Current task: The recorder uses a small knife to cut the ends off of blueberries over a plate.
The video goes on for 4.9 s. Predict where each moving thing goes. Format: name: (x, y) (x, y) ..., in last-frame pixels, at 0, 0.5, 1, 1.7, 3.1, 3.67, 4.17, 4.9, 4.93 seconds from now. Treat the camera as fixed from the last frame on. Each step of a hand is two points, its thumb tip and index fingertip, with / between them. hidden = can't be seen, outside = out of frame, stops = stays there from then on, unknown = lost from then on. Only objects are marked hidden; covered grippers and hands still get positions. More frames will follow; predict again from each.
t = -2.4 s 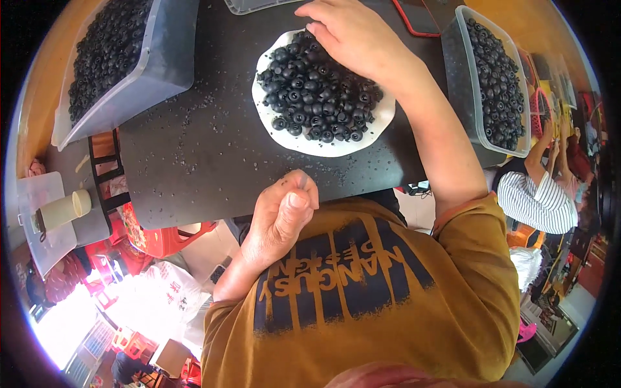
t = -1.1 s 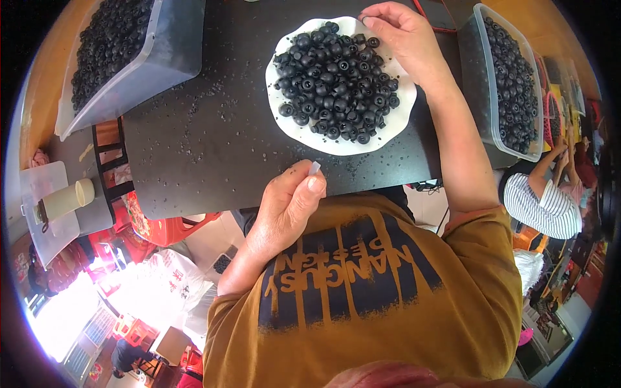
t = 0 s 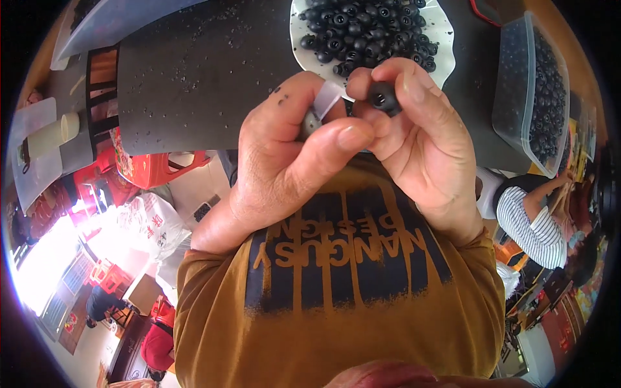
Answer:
small knife: (323, 102) (324, 110) (340, 130) (350, 128) (349, 116) (349, 128) (351, 138) (286, 124) (289, 125)
dark round blueberry: (383, 97) (365, 119) (363, 139) (361, 139) (356, 128) (358, 139) (504, 96) hidden hidden
left hand: (358, 132)/(341, 124) (366, 146)/(342, 124) (384, 195)/(329, 119) (384, 171)/(335, 122) (378, 164)/(318, 109) (381, 172)/(317, 117) (378, 178)/(322, 124) (326, 133)/(284, 127) (328, 136)/(285, 128)
right hand: (416, 79)/(378, 73) (394, 123)/(345, 93) (390, 107)/(353, 112) (384, 108)/(353, 114) (378, 97)/(352, 112) (385, 110)/(354, 122) (384, 121)/(354, 129) unknown

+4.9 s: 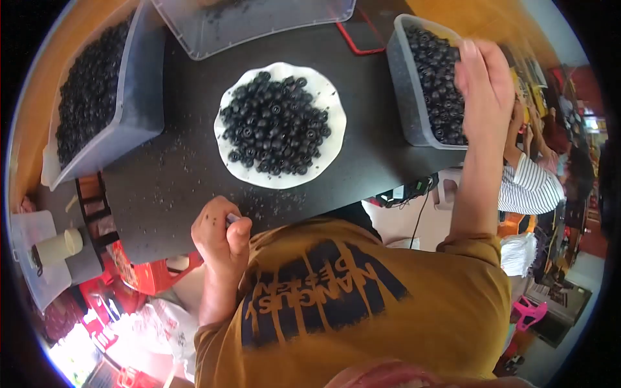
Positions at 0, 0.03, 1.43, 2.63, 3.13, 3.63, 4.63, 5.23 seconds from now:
small knife: (232, 218) (234, 219) (232, 210) (258, 207) (258, 208) (274, 217) (247, 211) (252, 216)
dark round blueberry: hidden hidden (254, 188) (264, 211) (259, 214) (263, 213) hidden hidden
left hand: (252, 218)/(235, 219) (253, 220)/(236, 220) (243, 222)/(245, 217) (280, 232)/(249, 200) (276, 223)/(246, 201) (291, 229)/(255, 215) (269, 219)/(241, 211) (272, 217)/(245, 219)
right hand: (469, 45)/(458, 49) (474, 41)/(464, 45) (260, 173)/(239, 186) (265, 188)/(261, 195) (261, 194)/(264, 205) (268, 201)/(269, 207) (483, 54)/(482, 53) (319, 90)/(309, 78)

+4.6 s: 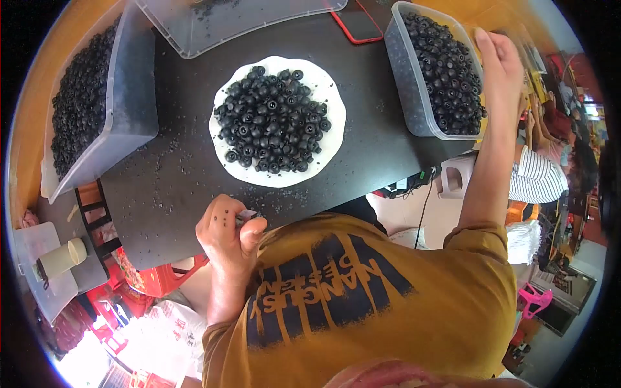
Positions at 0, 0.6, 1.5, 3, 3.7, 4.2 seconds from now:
small knife: (245, 215) (252, 219) (245, 218) (255, 201) (253, 205) (262, 204)
dark round blueberry: hidden hidden (276, 147) (253, 208) hidden hidden
left hand: (268, 222)/(240, 215) (272, 219)/(245, 223) (271, 220)/(243, 215) (285, 214)/(247, 202) (287, 217)/(240, 208) (290, 215)/(248, 207)
right hand: (477, 33)/(477, 32) (310, 82)/(298, 71) (298, 142)/(250, 117) (253, 182)/(260, 195) (254, 184)/(263, 198) (260, 182)/(268, 195)

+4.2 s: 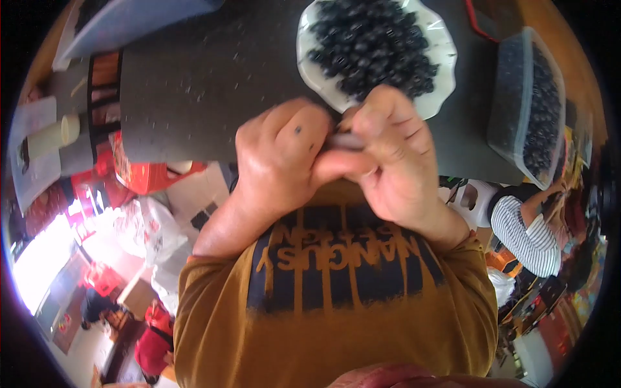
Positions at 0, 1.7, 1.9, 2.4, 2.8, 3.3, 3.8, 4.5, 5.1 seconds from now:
small knife: (340, 141) (328, 152) (329, 148) (346, 151) (346, 152) (332, 136) (343, 112) (347, 110) (357, 117)
dark round blueberry: hidden hidden hidden outside outside outside (393, 98) (370, 120) (371, 129)
left hand: (370, 168)/(317, 136) (346, 165)/(310, 156) (347, 161)/(312, 155) (357, 161)/(328, 157) (356, 162)/(325, 160) (352, 152)/(314, 146) (393, 163)/(331, 120) (397, 160)/(332, 110) (389, 157)/(330, 114)
right hand: (373, 114)/(369, 135) outside outside (391, 4)/outside (391, 1)/outside (477, 0)/outside (433, 77)/(384, 69) (398, 90)/(388, 112) (397, 99)/(394, 116)

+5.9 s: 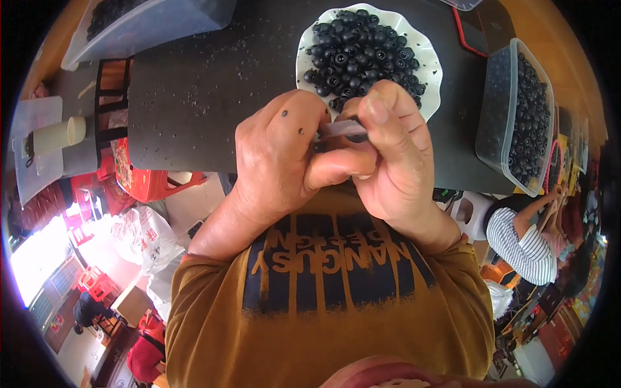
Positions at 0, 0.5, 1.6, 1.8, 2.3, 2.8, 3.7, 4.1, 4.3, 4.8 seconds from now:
small knife: (336, 129) (341, 150) (366, 199) (362, 195) (369, 192) (328, 126) (320, 114) (340, 125) stops
dark round blueberry: (356, 136) (470, 101) hidden hidden hidden hidden hidden hidden hidden hidden
dark round blueberry: hidden hidden hidden hidden (360, 23) (378, 86) (359, 110) (354, 130) (351, 132) (342, 134)
left hand: (377, 176)/(314, 129) (368, 163)/(321, 147) (376, 218)/(351, 197) (373, 215)/(348, 194) (378, 209)/(349, 192) (360, 157)/(339, 153) (361, 153)/(315, 121) (373, 161)/(329, 118) (370, 161)/(326, 120) (365, 158)/(317, 123)
right hand: (381, 103)/(376, 124) (506, 102)/(488, 113) (359, 15)/(362, 10) (353, 23)/(352, 16) (361, 27)/(359, 20) (407, 83)/(362, 69) (381, 87)/(350, 91) (375, 94)/(358, 108) (371, 100)/(355, 110) (362, 98)/(355, 117)

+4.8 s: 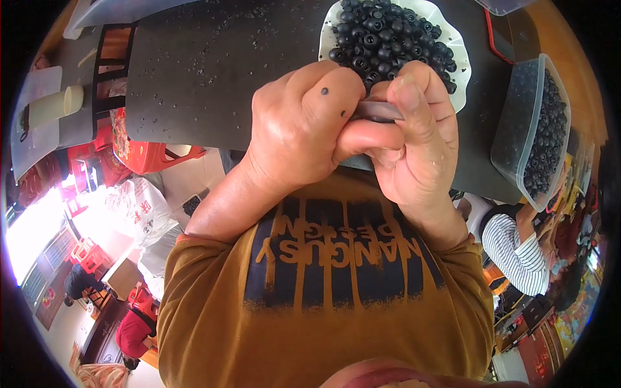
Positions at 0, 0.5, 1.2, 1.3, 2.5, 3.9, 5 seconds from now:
small knife: (373, 110) (367, 119) (371, 103) (372, 110) (389, 177) (326, 87) (361, 90)
dark round blueberry: (381, 118) (376, 106) hidden hidden hidden hidden hidden
dark round blueberry: hidden hidden hidden hidden hidden (421, 33) (383, 101)
left hand: (397, 149)/(347, 102) (397, 153)/(336, 97) (397, 152)/(335, 94) (398, 152)/(335, 95) (400, 203)/(365, 178) (370, 124)/(339, 103) (403, 144)/(344, 86)
right hand: (412, 82)/(397, 101) (409, 73)/(390, 99) (411, 80)/(399, 105) (407, 80)/(398, 106) (405, 7)/(413, 1) (457, 30)/(401, 9) (417, 66)/(391, 87)

